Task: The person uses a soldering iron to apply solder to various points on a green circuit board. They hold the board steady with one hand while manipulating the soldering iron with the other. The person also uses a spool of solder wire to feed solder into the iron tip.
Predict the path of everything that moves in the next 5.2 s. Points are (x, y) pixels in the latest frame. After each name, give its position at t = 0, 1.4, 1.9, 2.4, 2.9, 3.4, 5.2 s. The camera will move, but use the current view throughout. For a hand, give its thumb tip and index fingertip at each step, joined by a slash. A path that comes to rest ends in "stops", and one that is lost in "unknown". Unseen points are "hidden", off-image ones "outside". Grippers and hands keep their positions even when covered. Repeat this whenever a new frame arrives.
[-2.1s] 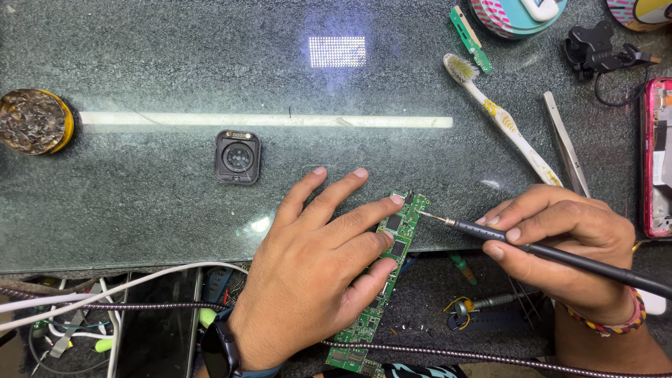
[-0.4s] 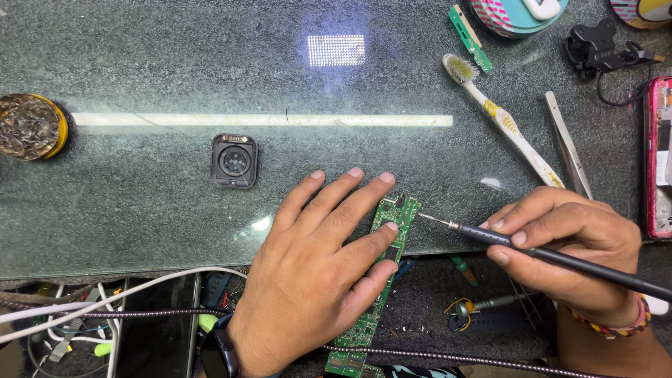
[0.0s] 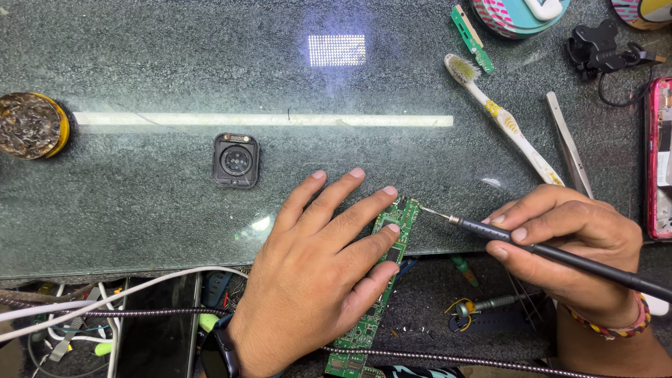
black soldering iron: (548, 252) (547, 251) (542, 249) (541, 249) (547, 252) (537, 272) (530, 278)
right hand: (498, 247)/(519, 238) (495, 245)/(518, 237) (491, 245)/(511, 234) (489, 245)/(511, 236) (503, 249)/(521, 238) (485, 261)/(505, 255) (473, 262)/(491, 259)

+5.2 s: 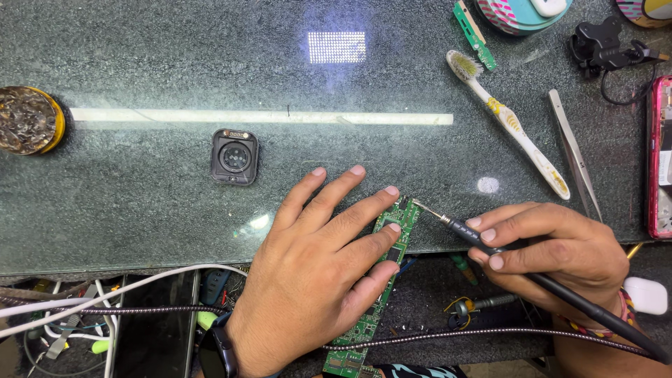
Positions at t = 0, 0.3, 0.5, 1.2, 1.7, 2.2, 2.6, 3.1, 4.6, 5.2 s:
long green circuit board: (383, 292) (384, 292) (384, 291) (384, 291) (384, 290) (384, 289) (384, 284) (380, 271) outside (345, 197)
black soldering iron: (534, 276) (535, 276) (535, 276) (533, 276) (532, 278) (536, 274) (543, 263) (540, 255) (588, 236) (582, 238)
left hand: (392, 271)/(393, 235) (393, 272)/(394, 235) (392, 272)/(392, 234) (392, 272)/(392, 234) (392, 272)/(392, 233) (393, 271)/(393, 232) (393, 259)/(395, 220) (412, 284)/(401, 216) outside (403, 270)/(426, 221)
right hand: (476, 261)/(495, 257) (476, 260)/(494, 256) (475, 260)/(494, 258) (476, 262)/(496, 261) (476, 263)/(495, 261) (480, 259)/(501, 258) (494, 246)/(523, 244) (493, 243)/(523, 238) (557, 209)/(585, 213) (547, 212)/(581, 214)

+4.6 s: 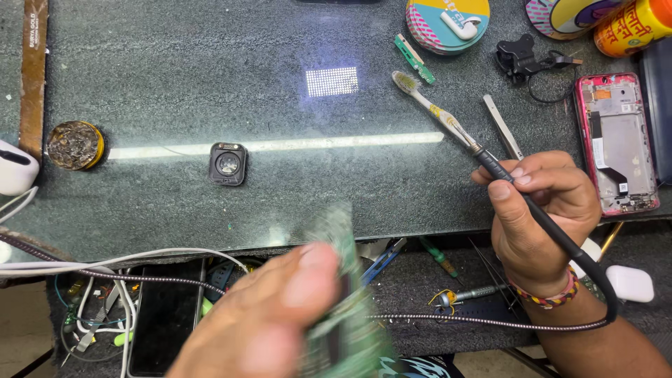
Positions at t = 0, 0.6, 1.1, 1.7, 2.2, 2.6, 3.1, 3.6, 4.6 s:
long green circuit board: (344, 310) (324, 193) stops
black soldering iron: (528, 206) (522, 208) (517, 200) (514, 199) (513, 197) (512, 199) (514, 206) (513, 207) (497, 224)
white spool of solder wire: hidden hidden (309, 289) (309, 289) (309, 289) (309, 289) (321, 292) (338, 347) (363, 266)
left hand: (361, 328)/(349, 279) (371, 247)/(385, 202) (165, 321)/(149, 313) outside outside (299, 361)/(297, 344) (313, 319)/(313, 287) (337, 359)/(351, 317) (382, 258)/(355, 246)
right hand: (500, 186)/(522, 186) (491, 189)/(517, 186) (494, 184)/(516, 188) (490, 183)/(512, 193) (491, 181)/(512, 190) (488, 182)/(511, 188) (488, 188)/(510, 190) (490, 193)/(511, 194) (550, 272)/(481, 228)

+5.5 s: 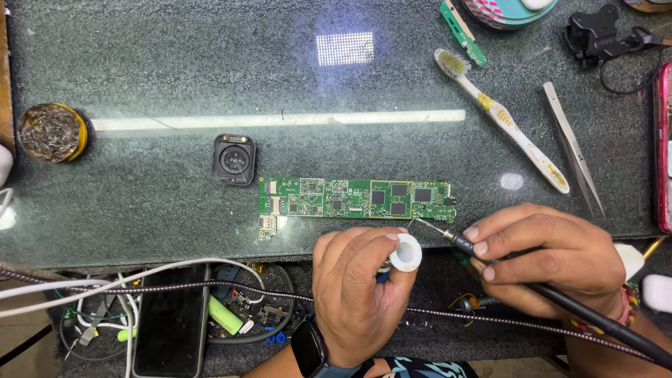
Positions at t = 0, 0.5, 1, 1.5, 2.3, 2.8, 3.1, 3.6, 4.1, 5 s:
left hand: (412, 248)/(393, 240) (412, 249)/(395, 237) (413, 247)/(396, 235) (415, 249)/(397, 235) (414, 247)/(396, 233) (414, 248)/(397, 234) (414, 248)/(397, 233) (415, 247)/(399, 230) (414, 246)/(399, 228) (411, 246)/(392, 227)

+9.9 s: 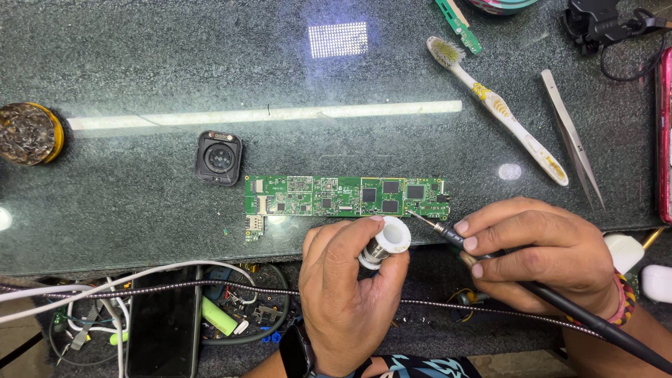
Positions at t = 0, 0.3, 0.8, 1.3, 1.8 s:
long green circuit board: (346, 196) (346, 196) (346, 196) (346, 196) (350, 177)
black soldering iron: (523, 282) (524, 280) (539, 275) (559, 227) (505, 233)
white spool of solder wire: (385, 242) (385, 241) (385, 249) (378, 263) (381, 262)
left hand: (401, 244)/(377, 221) (402, 243)/(378, 220) (399, 252)/(373, 228) (393, 261)/(368, 239) (390, 257)/(375, 239)
right hand: (461, 274)/(482, 270) (465, 271)/(486, 270) (480, 260)/(505, 263) (509, 225)/(518, 204) (441, 237)/(474, 214)

